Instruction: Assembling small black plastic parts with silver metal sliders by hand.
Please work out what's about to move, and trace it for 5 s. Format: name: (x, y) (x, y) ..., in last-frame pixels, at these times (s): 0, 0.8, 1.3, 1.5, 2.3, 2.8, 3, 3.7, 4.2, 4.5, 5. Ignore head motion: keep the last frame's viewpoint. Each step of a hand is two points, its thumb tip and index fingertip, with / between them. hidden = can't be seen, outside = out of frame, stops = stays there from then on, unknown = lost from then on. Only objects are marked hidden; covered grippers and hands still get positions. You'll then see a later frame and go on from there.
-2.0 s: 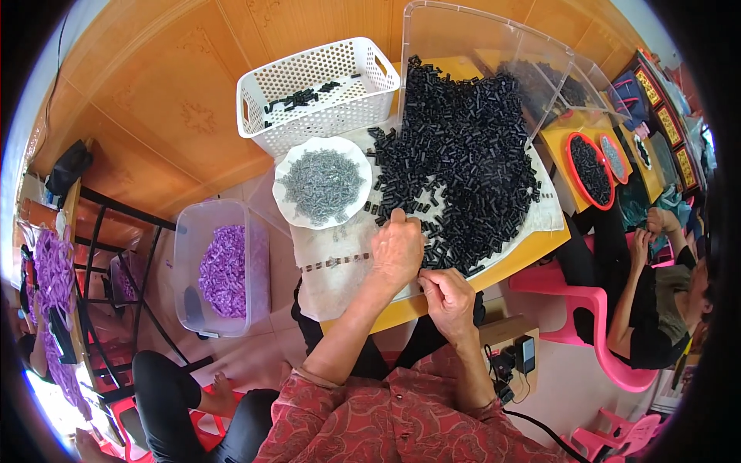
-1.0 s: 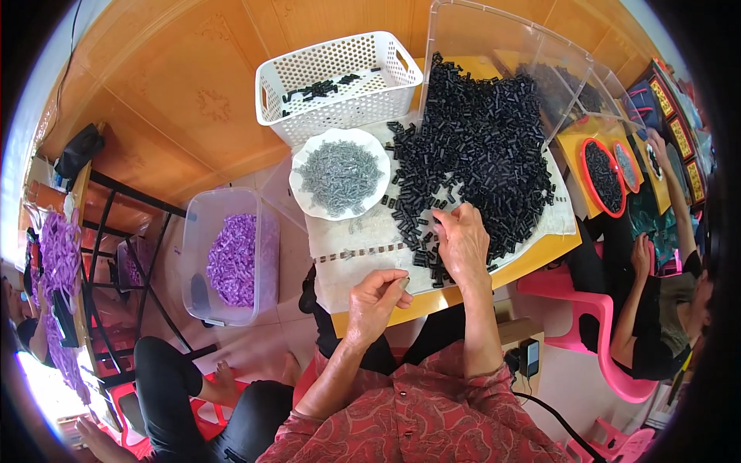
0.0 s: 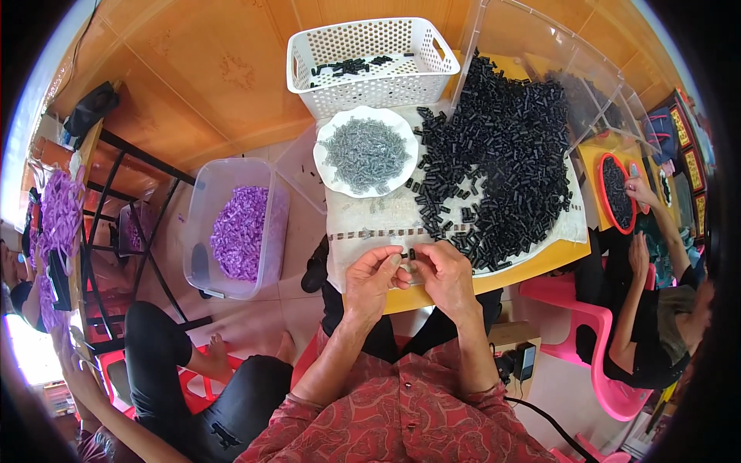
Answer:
small black plastic clip half: (412, 253) (412, 253) (413, 256) (416, 260) (408, 262) (417, 267) (422, 269) (422, 269) (402, 267) (388, 260) (387, 259)
left hand: (394, 257)/(400, 249) (396, 261)/(391, 250) (413, 262)/(409, 252) (412, 267)/(415, 255) (398, 266)/(406, 258) (409, 272)/(416, 263) (413, 276)/(421, 261) (411, 276)/(421, 259) (392, 269)/(404, 256) (378, 263)/(389, 252) (375, 262)/(387, 252)
right hand: (421, 259)/(422, 248) (436, 263)/(435, 255) (439, 268)/(439, 256) (440, 270)/(440, 258) (432, 271)/(434, 258) (437, 271)/(439, 258) (435, 272)/(437, 257) (434, 269)/(436, 258) (426, 251)/(424, 244) (415, 232)/(415, 227) (414, 213)/(412, 201)

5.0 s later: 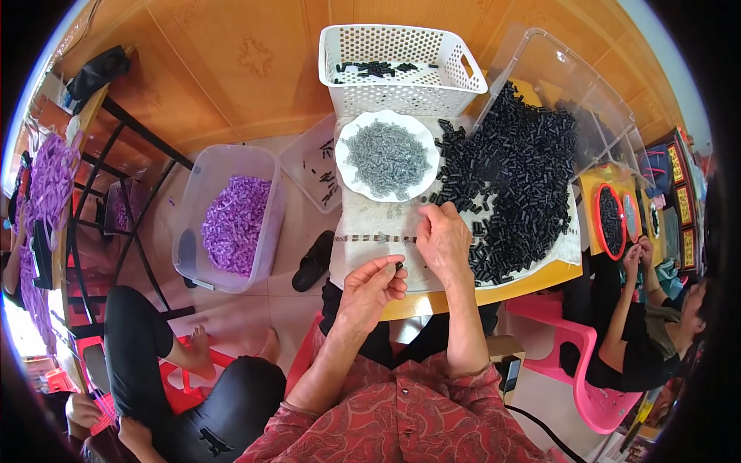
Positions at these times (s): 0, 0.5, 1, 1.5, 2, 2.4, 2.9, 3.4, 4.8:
small black plastic clip half: (399, 265) (400, 265) (398, 262) (407, 269) (409, 272) (409, 271) (415, 272) (411, 275) (408, 275)
small black plastic clip half: hidden hidden hidden hidden hidden (425, 274) (423, 274) (416, 280) (412, 282)
small silver metal slider: hidden hidden (415, 238) (412, 270) (416, 267) hidden hidden hidden hidden
left hand: (389, 266)/(400, 258) (390, 267)/(400, 257) (387, 265)/(398, 254) (396, 271)/(408, 260) stops
right hand: (427, 222)/(426, 210) (423, 222)/(426, 218) (422, 242)/(425, 240) (423, 269)/(423, 268) (427, 268)/(428, 264) (431, 277)/(425, 267) (430, 278)/(430, 270) (423, 290)/(424, 283) (415, 294)/(421, 290)

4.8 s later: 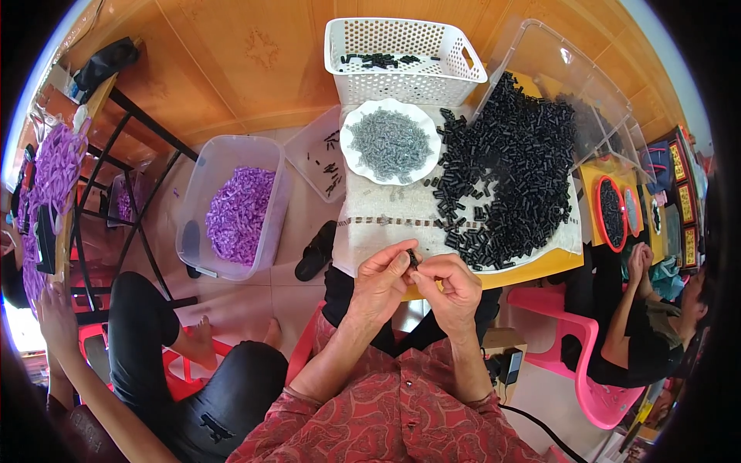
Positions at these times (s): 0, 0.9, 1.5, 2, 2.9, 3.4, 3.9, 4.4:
small black plastic clip half: (411, 256) (415, 259) (415, 260) (414, 259) (423, 269) stops
small black plastic clip half: (415, 263) (418, 266) (417, 265) (417, 265) (425, 275) stops
left hand: (402, 256)/(411, 241) (405, 261)/(415, 246) (407, 261)/(414, 246) (406, 259)/(412, 247) (411, 267)/(422, 253) stops
right hand: (417, 275)/(424, 270) (419, 279)/(426, 273) (418, 278)/(425, 271) (416, 276)/(423, 268) (425, 285)/(432, 282) stops

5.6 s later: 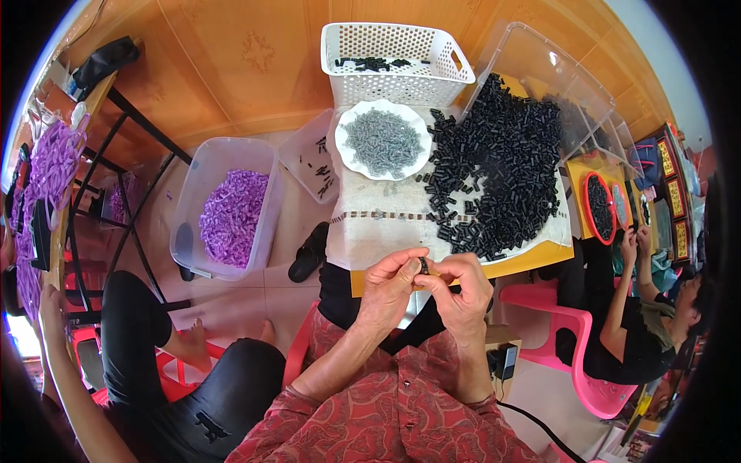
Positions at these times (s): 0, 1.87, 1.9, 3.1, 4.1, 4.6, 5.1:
small black plastic clip half: hidden hidden hidden hidden (445, 226) (431, 240) (422, 245)
left hand: (412, 263)/(421, 250) (399, 239)/(404, 224) (397, 231)/(401, 217) (399, 232)/(400, 226) (398, 235)/(397, 228) (383, 221)/(390, 214) (392, 223)/(391, 218)
right hand: (425, 275)/(439, 267) (427, 264)/(434, 253) (429, 263)/(434, 254) (472, 199)/(474, 192) (447, 234)/(451, 221) (437, 247)/(436, 239) (429, 251)/(427, 243)

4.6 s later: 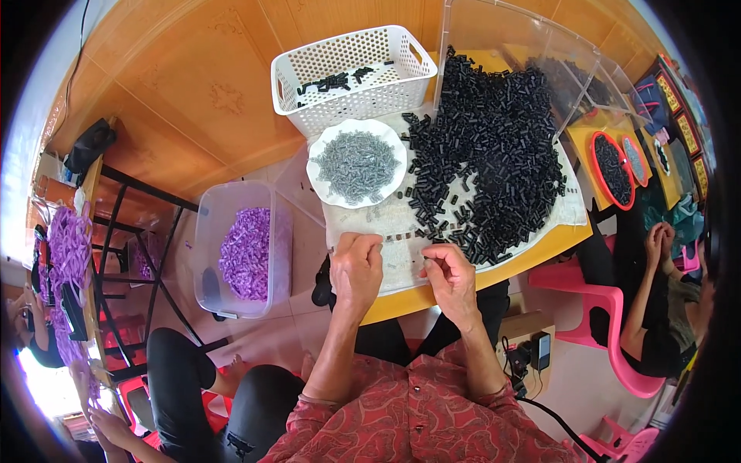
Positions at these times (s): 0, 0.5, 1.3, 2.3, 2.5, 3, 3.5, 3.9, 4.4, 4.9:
small black plastic clip half: (424, 257) (416, 262) (414, 263) (432, 256) (431, 258) (442, 255) (438, 262) (439, 264) (429, 272) (430, 275)
small black plastic clip half: hidden hidden hidden hidden hidden (425, 239) (430, 265) (424, 268) (415, 273) (415, 276)
small silver metal slider: hidden hidden hidden hidden hidden hidden hidden (431, 265) (422, 277) (424, 276)
left hand: (372, 247)/(377, 239) (382, 246)/(381, 241) (394, 257)/(399, 253) (401, 207)/(407, 194) (395, 207)/(398, 199) (419, 246)/(423, 233) (426, 273)/(431, 259) (420, 277)/(426, 260) (408, 281)/(414, 267) (413, 282)/(414, 269)
right hand: (431, 262)/(428, 255) (425, 268)/(421, 260) (421, 269)/(419, 260) (438, 265)/(439, 258) (436, 265)/(437, 258) (448, 264)/(447, 254) (443, 269)/(444, 258) (443, 274)/(444, 263) (435, 282)/(435, 272) (435, 283)/(435, 274)

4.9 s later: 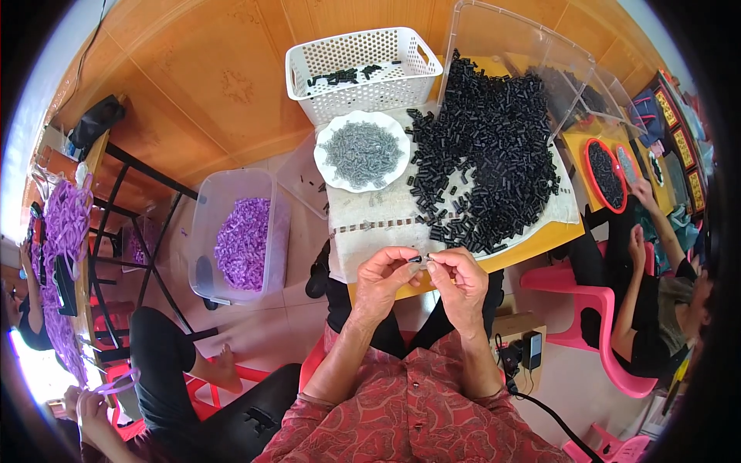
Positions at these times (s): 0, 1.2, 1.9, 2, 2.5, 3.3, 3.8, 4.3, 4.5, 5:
small black plastic clip half: (430, 258) (426, 256) (427, 255) (427, 255) (423, 257) (417, 262) stops
left hand: (413, 265)/(414, 253) (412, 265)/(420, 249) (405, 261)/(415, 253) (404, 260)/(414, 252) (406, 260)/(415, 252) (397, 258)/(405, 246) stops
right hand: (434, 267)/(434, 257) (432, 263)/(433, 253) (435, 265)/(432, 253) (434, 265)/(432, 253) (427, 266)/(427, 257) (422, 271)/(424, 259) (423, 269)/(422, 261) stops

